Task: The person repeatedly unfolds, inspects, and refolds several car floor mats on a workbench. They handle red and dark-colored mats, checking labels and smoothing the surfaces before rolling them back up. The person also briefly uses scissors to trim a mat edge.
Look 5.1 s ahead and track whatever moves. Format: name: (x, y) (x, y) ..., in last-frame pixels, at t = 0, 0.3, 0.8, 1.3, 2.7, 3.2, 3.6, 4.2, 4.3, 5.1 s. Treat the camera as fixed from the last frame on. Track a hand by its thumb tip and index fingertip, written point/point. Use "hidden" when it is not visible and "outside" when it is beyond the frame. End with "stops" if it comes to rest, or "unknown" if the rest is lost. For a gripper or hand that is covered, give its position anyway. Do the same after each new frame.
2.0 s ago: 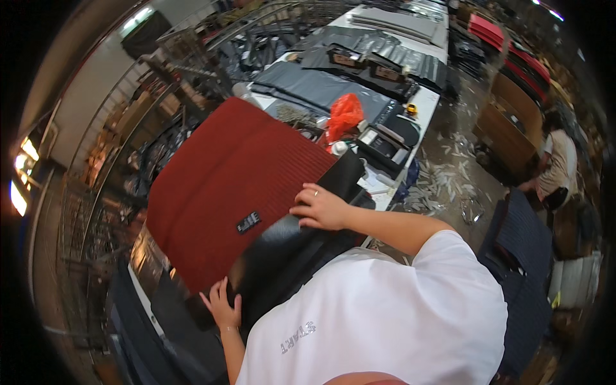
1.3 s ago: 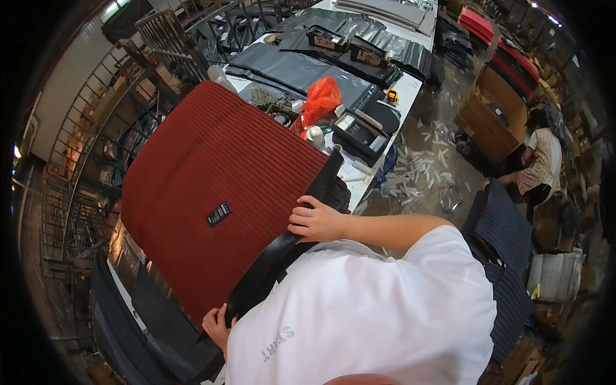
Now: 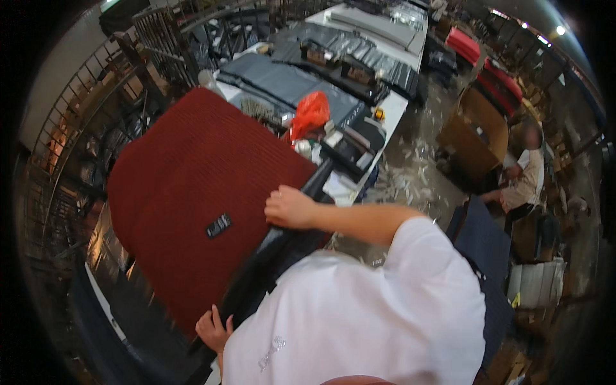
red ribbed mat with gold emblem and black backing: (207, 202) (210, 195) (195, 194) (182, 197) (198, 184) (195, 194) (180, 185) (172, 163) (171, 168) (195, 215)
left hand: (229, 316)/(212, 307) (213, 301)/(205, 301) (219, 273)/(209, 269) (206, 251)/(193, 242) (201, 264)/(185, 253) (195, 246)/(187, 233) (211, 238)/(187, 219) (163, 178)/(157, 182) (172, 199)/(166, 200) (180, 220)/(182, 216)
right hand: (270, 221)/(275, 216) (278, 246)/(277, 226) (244, 214)/(248, 200) (220, 193)/(226, 187) (221, 236)/(221, 229) (236, 246)/(225, 215) (191, 208)/(197, 197) (192, 198)/(178, 178) (194, 205)/(183, 187) (230, 248)/(197, 217)

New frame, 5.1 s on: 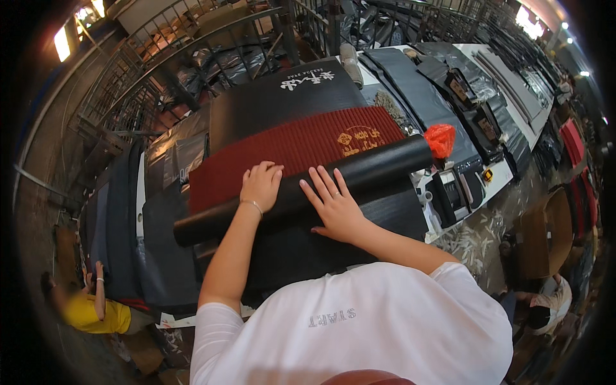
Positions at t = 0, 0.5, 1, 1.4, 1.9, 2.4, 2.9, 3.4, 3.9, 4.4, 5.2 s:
red ribbed mat with gold emblem and black backing: (298, 178) (304, 165) (318, 229) (331, 202) (337, 208) (342, 240) (396, 290) (451, 314) (450, 335) (449, 333) (487, 257)
left hand: (279, 173)/(280, 169) (262, 155)/(259, 169) (285, 211)/(285, 212) (282, 189)/(277, 195) (288, 215)/(281, 204) (287, 258)/(281, 234) (374, 284)/(369, 278) (446, 313)/(456, 303) (422, 308)/(422, 301) (427, 297)/(429, 289) (452, 149)/(452, 150)
right hand: (315, 226)/(305, 182) (306, 190)/(297, 163) (321, 249)/(315, 213) (308, 247)/(287, 190) (304, 246)/(296, 205) (293, 247)/(293, 239) (372, 312)/(373, 283) (444, 326)/(455, 307) (449, 351)/(461, 339) (444, 349)/(455, 342) (482, 305)/(490, 300)

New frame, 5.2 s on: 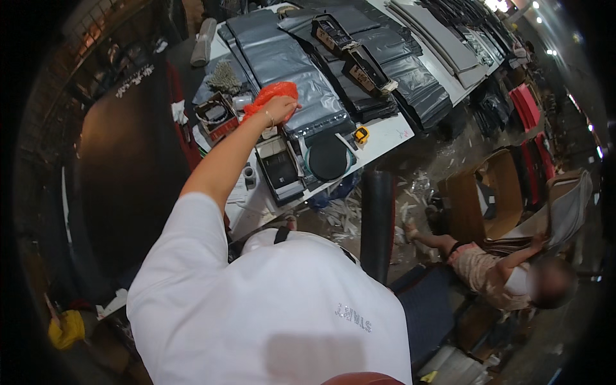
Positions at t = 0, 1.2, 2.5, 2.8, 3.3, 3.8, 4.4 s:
red ribbed mat with gold emblem and black backing: (377, 236) (360, 176) (380, 190) (368, 189) (376, 187) (387, 195) (381, 204)
grey plastic mailing bag: (284, 72) (287, 81) (289, 72) (295, 60) (299, 58) (309, 106) (330, 117)
orange plastic bag: (272, 100) (260, 116) stops
left hand: (294, 110)/(299, 110) (308, 128)/(310, 120) (310, 146)/(297, 147) (320, 108)/(311, 89) (340, 120)/(342, 119) (335, 195)/(329, 195) (337, 200)/(329, 200)
right hand: (372, 293)/(386, 288) (379, 235)/(395, 221) (370, 154)/(359, 170) (362, 159)/(355, 173) (371, 160)/(358, 169) (380, 158)/(366, 168) (378, 156)/(369, 156)

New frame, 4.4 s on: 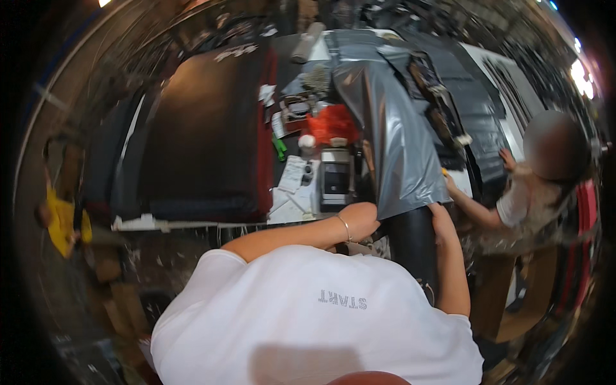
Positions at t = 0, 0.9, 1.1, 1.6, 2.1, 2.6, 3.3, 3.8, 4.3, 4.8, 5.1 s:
red ribbed mat with gold emblem and black backing: (412, 241) (204, 177) (207, 179) (193, 181) (202, 215) (201, 217) hidden hidden hidden hidden hidden
grey plastic mailing bag: (395, 144) (207, 96) (198, 101) (188, 96) (199, 131) (199, 131) (207, 143) (193, 170) (193, 171) (195, 174) (188, 171)
left hand: (373, 221)/(365, 219) (191, 145)/(197, 146) (189, 145)/(194, 149) (177, 150)/(187, 153) (190, 200)/(196, 198) (188, 216)/(190, 215) (189, 221)/(196, 221) (186, 238)/(188, 237) (180, 241)/(183, 238) (177, 235)/(172, 215) (176, 220)/(174, 211)
right hand: (424, 193)/(417, 191) (210, 130)/(215, 137) (213, 138)/(220, 135) (215, 131)/(216, 131) (222, 204)/(224, 200) (216, 216)/(218, 209) (225, 224)/(226, 219) (181, 229)/(184, 227) (171, 243)/(173, 237) (357, 312)/(363, 311) (253, 234)/(238, 215)

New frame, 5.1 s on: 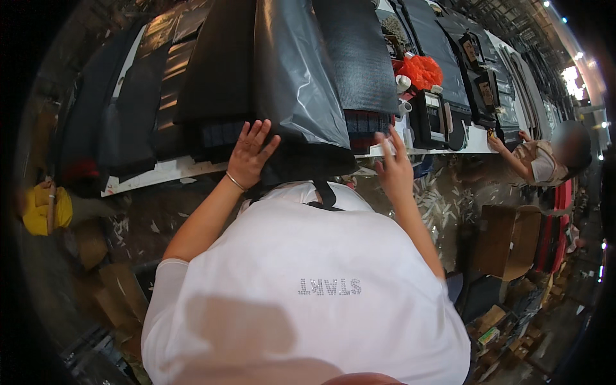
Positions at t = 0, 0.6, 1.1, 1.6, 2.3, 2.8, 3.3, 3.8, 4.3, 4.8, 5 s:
grey plastic mailing bag: (298, 82) (298, 57) (290, 42) (305, 38) (296, 33) stops
white shipping label: (392, 107) (392, 107) (392, 107) (392, 107) (383, 106) (338, 69) (311, 53) (318, 84) (286, 79) (292, 47) (297, 52)
left hand: (261, 151)/(278, 133) (253, 121)/(255, 116) (247, 104)/(235, 94) (301, 100)/(272, 64) (231, 81)/(235, 71) (319, 56)/(340, 59) (320, 91)/(319, 44) (321, 97)/(318, 89) (255, 55)/(265, 56) (344, 104)/(344, 83) (309, 48)/(309, 32)
right hand: (385, 165)/(384, 142) (338, 106)/(338, 113) (303, 97)/(309, 89) (398, 103)/(395, 95) (381, 118)/(379, 112) (367, 95)/(360, 77) (348, 98)/(348, 99) (334, 101)/(338, 105) (364, 121)/(371, 121) (385, 144)/(390, 148) (365, 128)/(367, 134)

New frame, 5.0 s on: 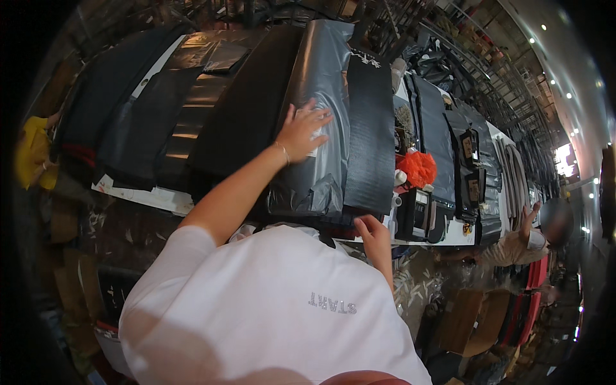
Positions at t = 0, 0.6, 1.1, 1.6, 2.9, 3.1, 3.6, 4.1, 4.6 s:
grey plastic mailing bag: (316, 116) (341, 135) (376, 222) (522, 145) hidden hidden hidden hidden hidden
black-backed red mats with white lettering: (250, 111) (250, 111) (250, 111) (250, 111) (320, 131) (320, 121) (325, 79) (305, 81) (291, 87)
left hand: (326, 136)/(329, 117) (303, 91)/(321, 101) (375, 264)/(377, 269) (455, 223)/(468, 202) (330, 193)/(342, 173) (332, 168)/(331, 156) (280, 108)/(280, 101) (256, 119)/(254, 113) (270, 151)/(251, 129)
right hand: (356, 220)/(356, 224) (369, 226)/(374, 235) (406, 345)/(404, 333) (487, 255)/(484, 239) (371, 219)/(367, 211) (370, 225)/(366, 216) (368, 174)/(368, 169) (379, 106)/(380, 106) (343, 111)/(338, 107)

